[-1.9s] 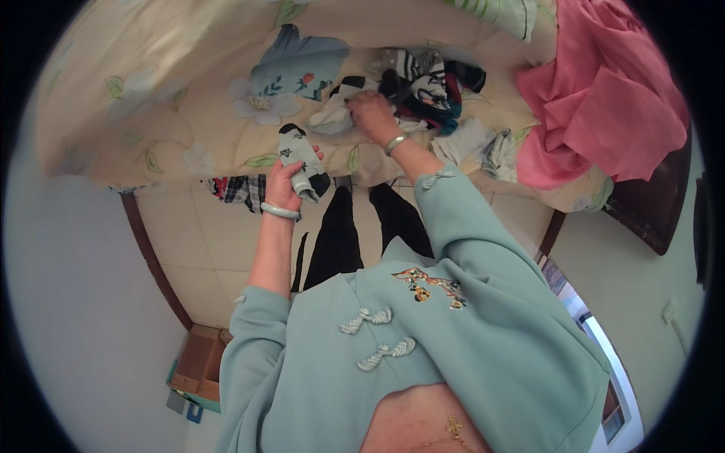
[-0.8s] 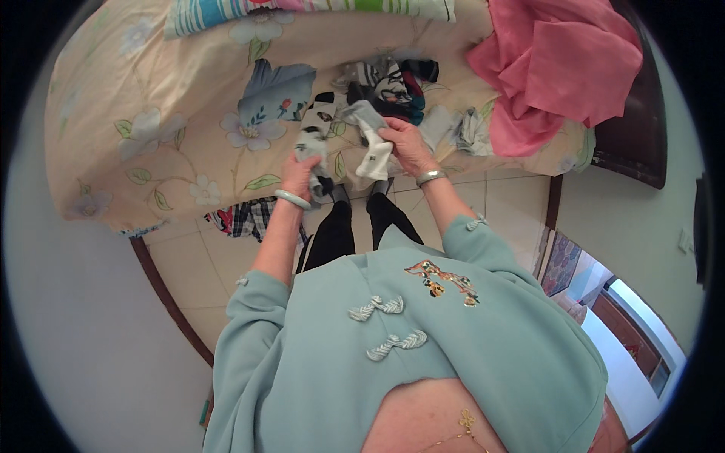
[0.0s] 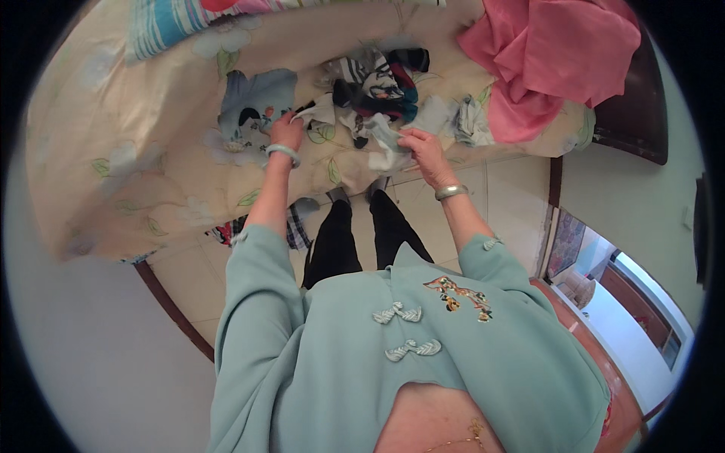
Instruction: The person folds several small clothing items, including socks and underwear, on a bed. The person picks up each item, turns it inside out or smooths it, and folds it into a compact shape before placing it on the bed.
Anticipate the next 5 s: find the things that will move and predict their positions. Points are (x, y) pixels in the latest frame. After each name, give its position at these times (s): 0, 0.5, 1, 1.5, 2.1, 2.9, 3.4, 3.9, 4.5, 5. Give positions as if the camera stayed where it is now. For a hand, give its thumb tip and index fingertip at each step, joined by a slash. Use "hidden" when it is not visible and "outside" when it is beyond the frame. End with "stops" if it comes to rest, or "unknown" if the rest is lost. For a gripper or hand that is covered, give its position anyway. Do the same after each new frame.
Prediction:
white sock with black heel and toe: (317, 111) (324, 165) (370, 130) (406, 117) (398, 98) (417, 99) (400, 124) (411, 135) (325, 176) (298, 174)
white and gray sock: (386, 142) (478, 314) (533, 352) (558, 306) (548, 293) (569, 300) (541, 257) (536, 167) (459, 211) (377, 157)
left hand: (303, 119)/(301, 113) (313, 142)/(328, 132) (312, 133)/(324, 81) (414, 124)/(420, 86) (401, 80)/(402, 70) (420, 31)/(417, 41) (386, 85)/(392, 75) (390, 73)/(412, 74) (326, 149)/(327, 142) (278, 161)/(281, 153)
right hand: (401, 139)/(396, 138) (348, 162)/(332, 148) (434, 158)/(421, 158) (431, 116)/(417, 91) (437, 112)/(432, 96) (432, 129)/(423, 126) (437, 108)/(427, 109) (481, 64)/(464, 68) (405, 154)/(401, 155) (340, 160)/(338, 153)

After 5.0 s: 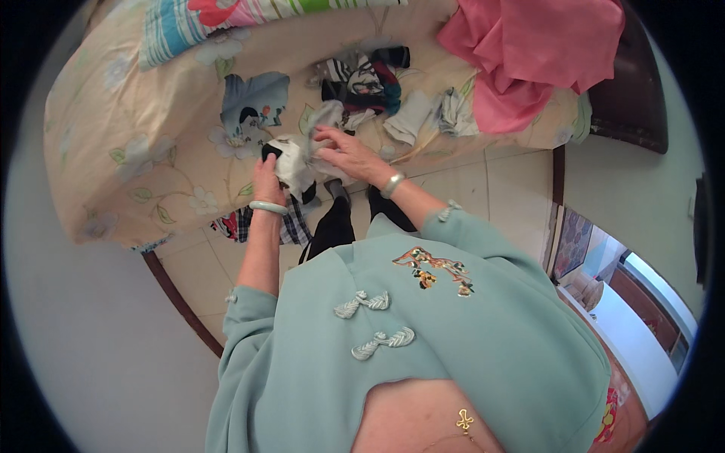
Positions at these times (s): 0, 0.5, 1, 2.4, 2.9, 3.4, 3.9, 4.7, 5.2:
white sock with black heel and toe: (290, 164) (285, 170) (306, 148) (321, 121) (325, 114) (340, 102) (349, 113) (347, 126) (359, 119)
white and gray sock: (323, 130) (300, 120) stops
white sock with black heel and toe: (358, 119) (346, 129) (372, 111) (372, 60) (358, 109) (379, 96) (406, 97) (346, 83) (341, 99)
left hand: (272, 153)/(276, 147) (265, 163)/(269, 157) (286, 139)/(292, 131) (308, 103)/(313, 99) (328, 100)/(335, 90) (351, 115)/(349, 92) (336, 112)/(343, 97) (327, 109)/(336, 95) (336, 154)/(345, 137)
right hand: (323, 149)/(323, 144) (356, 122)/(353, 125) (377, 112)/(367, 100) (378, 43)/(384, 38) (381, 163)/(380, 139) (386, 107)/(380, 106) (402, 95)/(394, 81) (367, 119)/(367, 117) (395, 97)/(383, 94)

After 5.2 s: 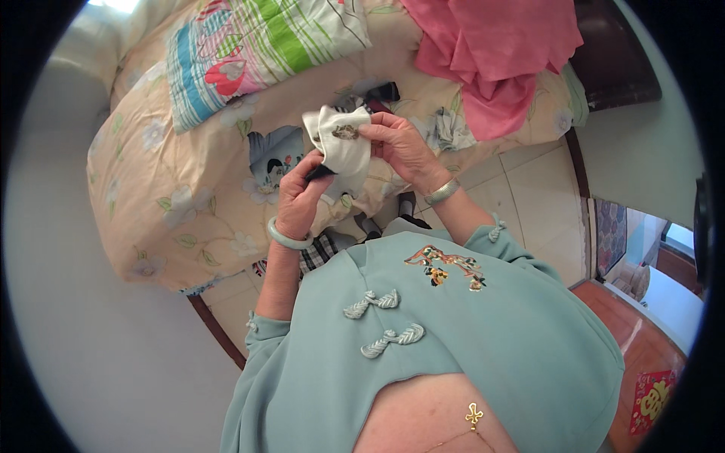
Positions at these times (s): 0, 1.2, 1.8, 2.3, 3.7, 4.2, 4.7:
white sock with black heel and toe: (343, 147) (342, 149) (351, 153) (346, 164) (352, 163) (345, 178) (343, 184)
white sock with black heel and toe: (328, 136) (347, 160) (355, 158) (346, 164) (352, 163) (345, 178) (343, 184)
left hand: (331, 177)/(335, 163) (335, 169)/(337, 158) (335, 178)/(352, 170) (345, 175)/(351, 175) (355, 175)/(355, 174) (327, 172)/(343, 168) (336, 180)/(348, 176)
right hand: (367, 124)/(360, 124) (377, 101)/(365, 104) (378, 102)/(371, 99) (360, 158)/(349, 145) (367, 151)/(358, 141) (363, 188)/(354, 173) (358, 201)/(355, 189)

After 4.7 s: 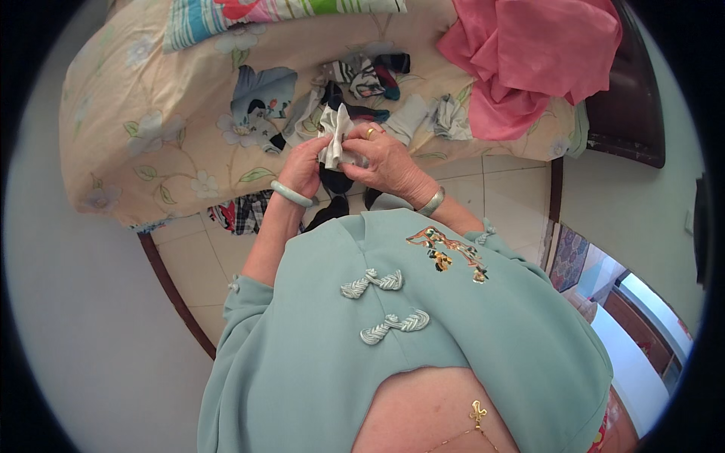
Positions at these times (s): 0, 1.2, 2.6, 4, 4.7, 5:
white sock with black heel and toe: (334, 142) (337, 143) (340, 139) (372, 131) (408, 136) (408, 132)
white sock with black heel and toe: (334, 142) (337, 143) (340, 139) (372, 131) (408, 136) (408, 132)
left hand: (327, 135)/(340, 135) (329, 144)/(336, 137) (315, 129)/(336, 117) (348, 120)/(346, 112) (380, 141)/(393, 135) (405, 147)/(406, 151)
right hand: (346, 164)/(346, 150) (346, 151)/(345, 151) (357, 115)/(352, 123) (385, 108)/(381, 106) (416, 122)/(411, 121) (410, 117)/(407, 121)

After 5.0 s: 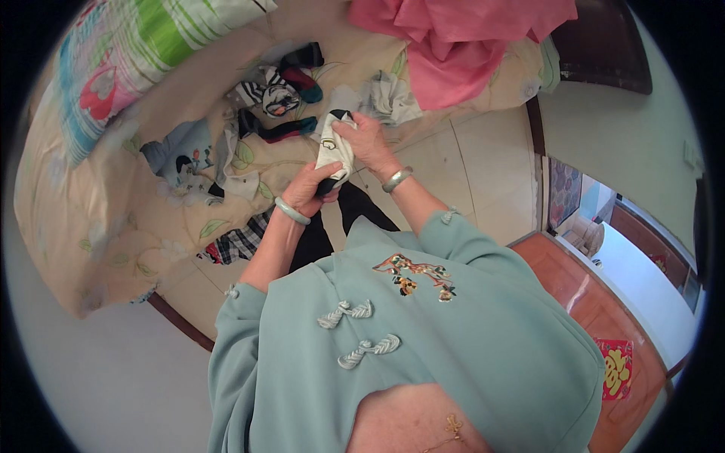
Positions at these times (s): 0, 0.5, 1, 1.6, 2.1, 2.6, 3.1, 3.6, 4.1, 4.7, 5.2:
white sock with black heel and toe: (334, 151) (331, 114) (324, 138) stops
white and gray sock: (231, 161) (231, 161) (231, 161) (220, 157) (156, 216) (199, 264) (195, 254) (206, 263) (222, 259) (214, 262) (247, 256)
white sock with black heel and toe: (334, 151) (331, 114) (324, 138) stops
white and gray sock: (392, 99) (383, 95) (342, 143) (251, 166) (197, 202) (190, 220) (226, 260) (250, 238) (244, 236) (241, 224) (221, 278)
left hand: (338, 165)/(343, 165) (331, 134)/(322, 133) (226, 165)/(215, 160) (217, 160)/(218, 156) (182, 197)/(188, 183) (178, 196)/(166, 174) (157, 192)/(166, 170) (167, 222)/(164, 205) (196, 233)/(189, 221) (197, 244)/(192, 231) (215, 226)/(204, 207)
right hand: (335, 124)/(335, 125) (385, 107)/(392, 106) (351, 129)/(352, 128) (265, 150)/(267, 149) (218, 171)/(214, 162) (218, 147)/(221, 143) (238, 220)/(242, 210) (273, 181)/(273, 186) (259, 195)/(250, 198) (246, 166)/(236, 169) (251, 206)/(238, 211)

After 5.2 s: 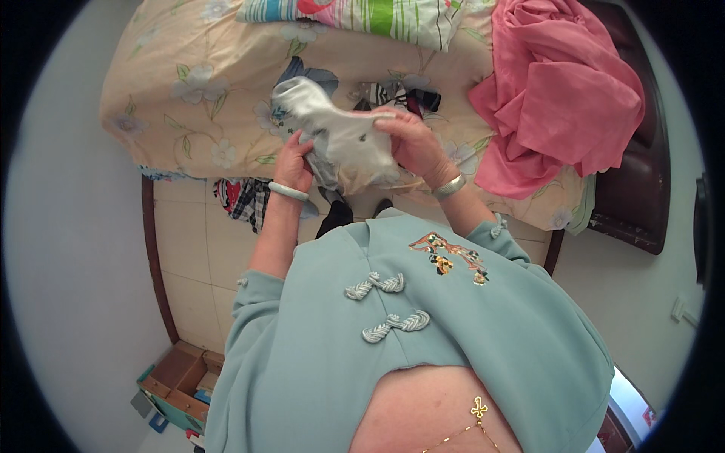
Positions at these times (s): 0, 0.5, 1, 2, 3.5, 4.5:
white and gray sock: (319, 168) (305, 145) (337, 137) (343, 122) (357, 102) (358, 109)
white and gray sock: (340, 127) (325, 137) (338, 117) (346, 124) (376, 127) (368, 141)
left hand: (306, 138)/(308, 123) (303, 134)/(302, 118) (335, 132)/(331, 117) (332, 124)/(337, 104) (356, 139)/(363, 128) (353, 141)/(356, 145)
right hand: (383, 119)/(368, 118) (366, 166)/(364, 161) (343, 128)/(345, 117) (364, 99)/(362, 107) (390, 67)/(384, 67) (364, 113)/(358, 100)

